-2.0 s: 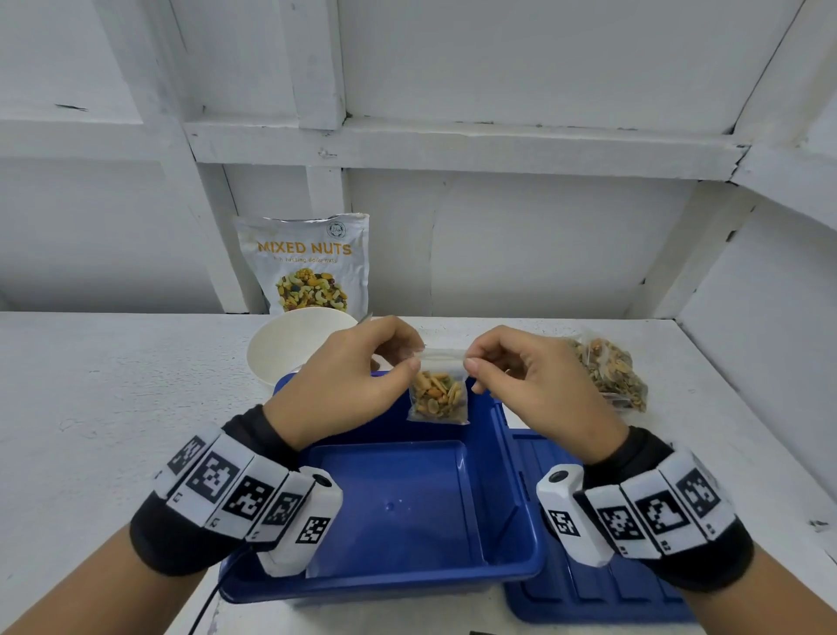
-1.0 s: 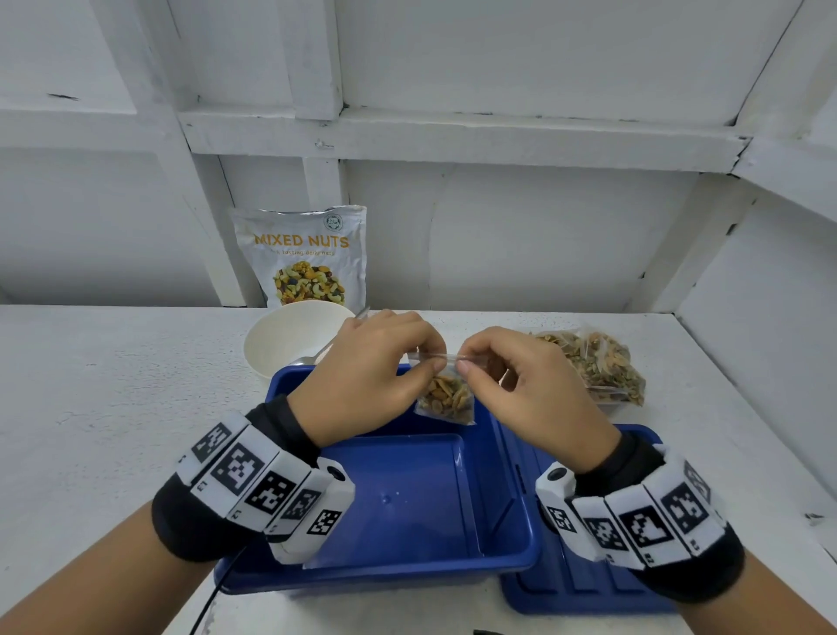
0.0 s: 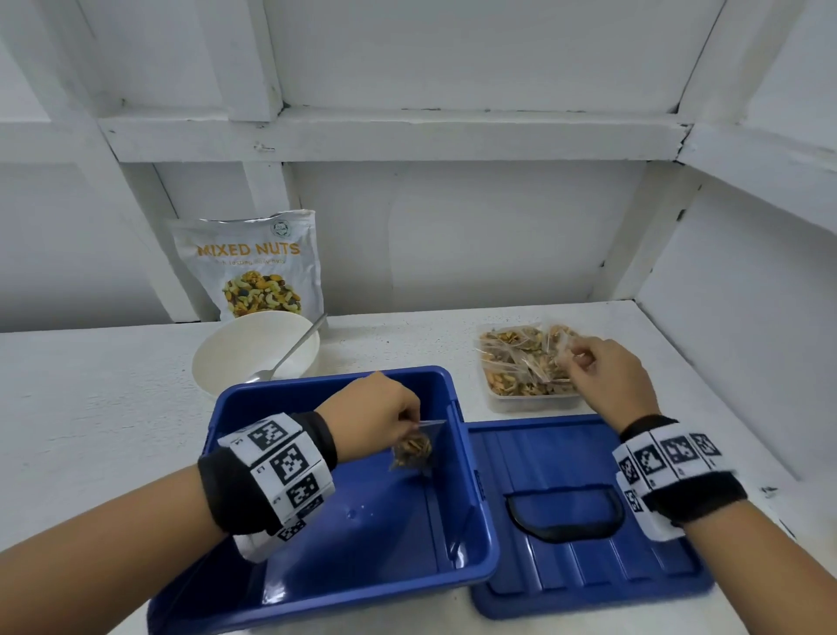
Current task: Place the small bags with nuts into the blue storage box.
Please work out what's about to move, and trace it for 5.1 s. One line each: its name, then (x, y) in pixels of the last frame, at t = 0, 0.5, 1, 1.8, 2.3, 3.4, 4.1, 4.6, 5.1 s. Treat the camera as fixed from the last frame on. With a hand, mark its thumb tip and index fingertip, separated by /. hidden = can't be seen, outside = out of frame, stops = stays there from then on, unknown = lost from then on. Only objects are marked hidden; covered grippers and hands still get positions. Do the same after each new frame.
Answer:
small clear zip bag of nuts: (562, 344) (559, 344) (556, 320) (394, 373) (399, 383) (402, 396) (414, 429) (410, 445) (409, 444)
small clear zip bag of nuts: hidden hidden hidden hidden hidden hidden hidden (529, 341) (509, 309)
left hand: (418, 417)/(417, 423) (407, 398)/(412, 400) (410, 364)/(407, 356) (387, 327)/(390, 340) (390, 342)/(396, 350) (411, 358)/(411, 360) (424, 406)/(421, 406) (407, 413)/(409, 415) (404, 403)/(399, 403)
right hand: (563, 358)/(570, 354) (573, 350)/(573, 359) (573, 305)/(577, 307) (439, 342)/(432, 342) (436, 343)/(433, 353) (426, 358)/(426, 370) (527, 335)/(520, 337) (525, 340)/(526, 328) (525, 297)/(524, 293)

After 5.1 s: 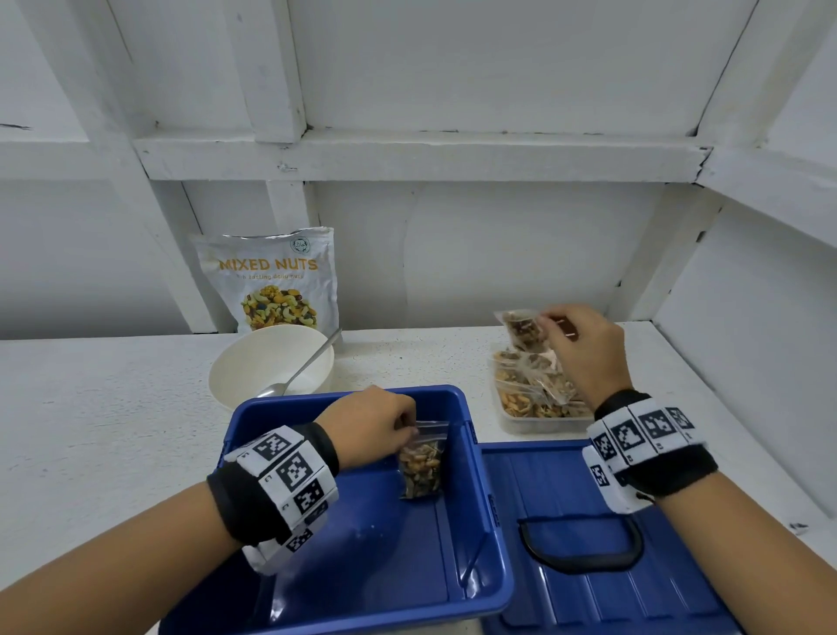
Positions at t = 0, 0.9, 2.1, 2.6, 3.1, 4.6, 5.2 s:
small clear zip bag of nuts: (524, 330) (411, 358) (401, 376) (389, 376) (395, 391) (411, 428) (428, 494)
left hand: (416, 422)/(411, 421) (409, 314)/(413, 319) (395, 329)/(400, 335) (383, 329)/(389, 342) (385, 352)/(392, 360) (418, 399)/(419, 402) (425, 458)/(430, 458)
right hand: (541, 318)/(539, 314) (453, 329)/(442, 335) (436, 341)/(432, 344) (439, 351)/(434, 357) (431, 351)/(427, 359) (443, 378)/(438, 386) (562, 364)/(552, 356)

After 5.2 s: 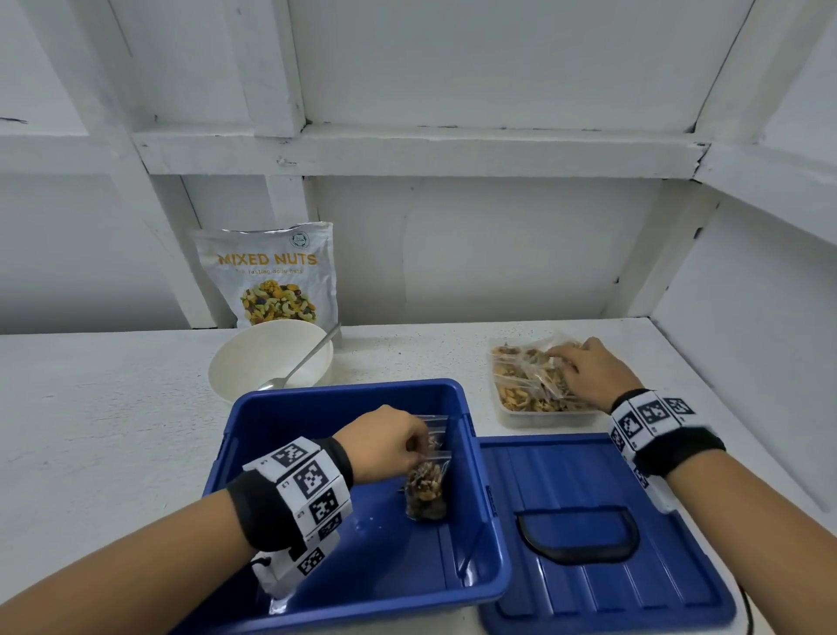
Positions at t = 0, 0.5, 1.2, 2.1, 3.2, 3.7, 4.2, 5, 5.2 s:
small clear zip bag of nuts: (560, 360) (569, 342) (322, 403) (260, 408) (279, 421) (300, 445) (402, 475) (426, 524) (426, 525)
small clear zip bag of nuts: hidden hidden hidden hidden hidden hidden hidden (560, 366) (552, 346)
left hand: (424, 450)/(428, 451) (415, 417)/(416, 416) (357, 340)/(364, 343) (339, 347)/(340, 350) (365, 361)/(365, 366) (376, 372)/(377, 378) (418, 434)/(419, 438) (419, 477)/(421, 475) (421, 477)/(415, 483)
right hand: (559, 358)/(549, 351) (580, 327)/(580, 324) (405, 347)/(401, 338) (387, 351)/(382, 361) (377, 364)/(373, 369) (383, 373)/(380, 378) (512, 366)/(507, 367) (584, 348)/(584, 353) (580, 321)/(580, 324)

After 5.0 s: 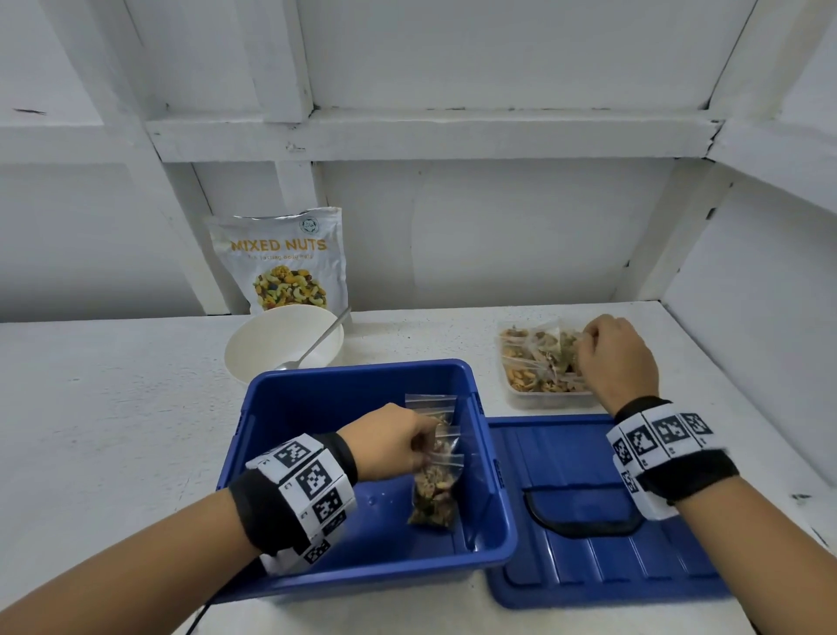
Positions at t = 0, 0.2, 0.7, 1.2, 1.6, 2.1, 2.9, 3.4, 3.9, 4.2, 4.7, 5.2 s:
small clear zip bag of nuts: (568, 347) (560, 326) (463, 345) (401, 386) (377, 379) (382, 374) (385, 389) (404, 400) (438, 476) (442, 519) stops
small clear zip bag of nuts: hidden hidden hidden hidden hidden hidden hidden hidden hidden (551, 363) (554, 329) (407, 362)
left hand: (429, 453)/(431, 452) (431, 453)/(425, 458) (431, 413)/(427, 408) (369, 351)/(385, 341) (364, 332)/(369, 341) (368, 335)/(375, 334) (389, 344)/(394, 349) (410, 355)/(415, 364) (441, 456)/(440, 461) (446, 483)/(445, 484) (440, 427)/(438, 426) (384, 319)/(386, 316)
right hand: (592, 328)/(592, 333) (588, 300)/(588, 304) (487, 308)/(479, 311) (425, 332)/(417, 342) (411, 333)/(404, 337) (415, 338)/(413, 346) (407, 351)/(402, 352) (416, 361)/(413, 369) (546, 359)/(549, 361) (546, 374)/(553, 369) (571, 311)/(572, 316) (425, 315)/(421, 325)

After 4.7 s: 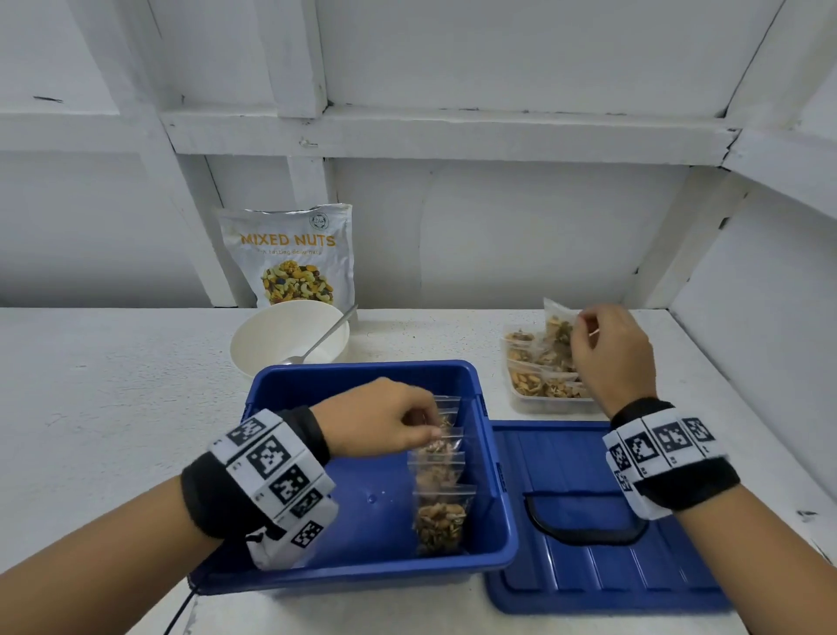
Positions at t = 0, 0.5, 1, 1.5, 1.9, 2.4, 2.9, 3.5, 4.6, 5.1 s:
small clear zip bag of nuts: (561, 334) (412, 361) (343, 367) (346, 374) (335, 373) (338, 377) (350, 370) (360, 372) (373, 423) (383, 422)
left hand: (443, 427)/(441, 427) (392, 317)/(394, 314) (328, 326)/(328, 336) (341, 335)/(344, 335) (338, 328)/(332, 336) (343, 334)/(342, 341) (339, 328)/(338, 333) (360, 336)/(360, 337) (378, 387)/(371, 394) (386, 385)/(384, 394)
right hand: (579, 316)/(580, 321) (433, 314)/(429, 325) (378, 333)/(368, 326) (381, 332)/(373, 340) (364, 333)/(361, 341) (355, 338)/(354, 343) (361, 334)/(358, 340) (379, 327)/(382, 341) (544, 372)/(540, 372) (543, 370)/(539, 369)

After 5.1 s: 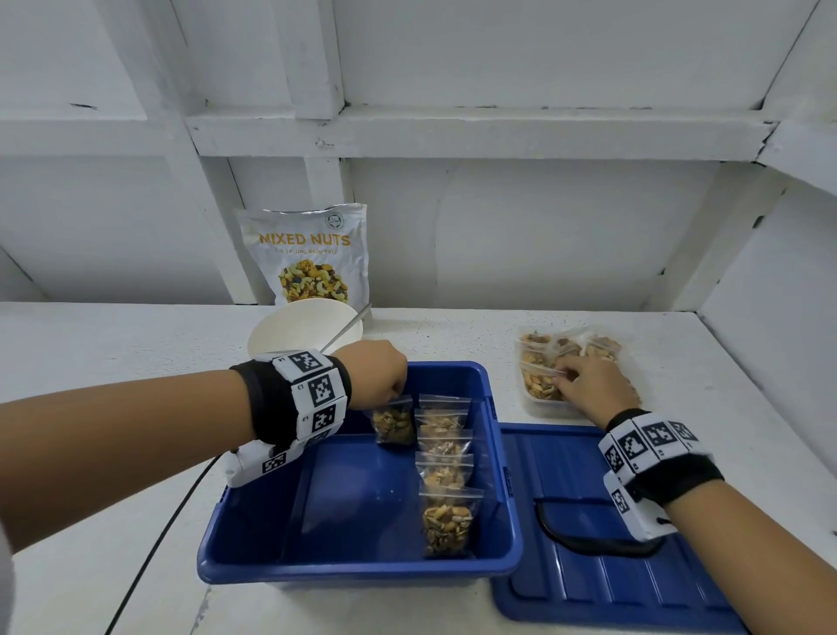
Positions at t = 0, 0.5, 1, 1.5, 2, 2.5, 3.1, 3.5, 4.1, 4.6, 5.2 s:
small clear zip bag of nuts: hidden (554, 374) (511, 316) (408, 327) (363, 336) (361, 348) (362, 358) (371, 364) (381, 366) (386, 427) (395, 441)
left hand: (396, 385)/(394, 394) (400, 384)/(393, 393) (411, 371)/(406, 376) (376, 293)/(382, 285) (340, 295)/(344, 301) (346, 305)/(347, 313) (353, 310)/(358, 317) (364, 313)/(370, 320) (382, 319)/(388, 322) (385, 401)/(387, 401) (390, 399)/(396, 401)
right hand: (558, 374)/(553, 373) (553, 365)/(552, 361) (529, 291)/(524, 292) (434, 294)/(420, 294) (400, 305)/(391, 306) (387, 309)/(380, 313) (376, 314)/(371, 318) (377, 319)/(375, 325) (388, 321)/(382, 327) (557, 329)/(551, 336) (572, 372)/(568, 378)

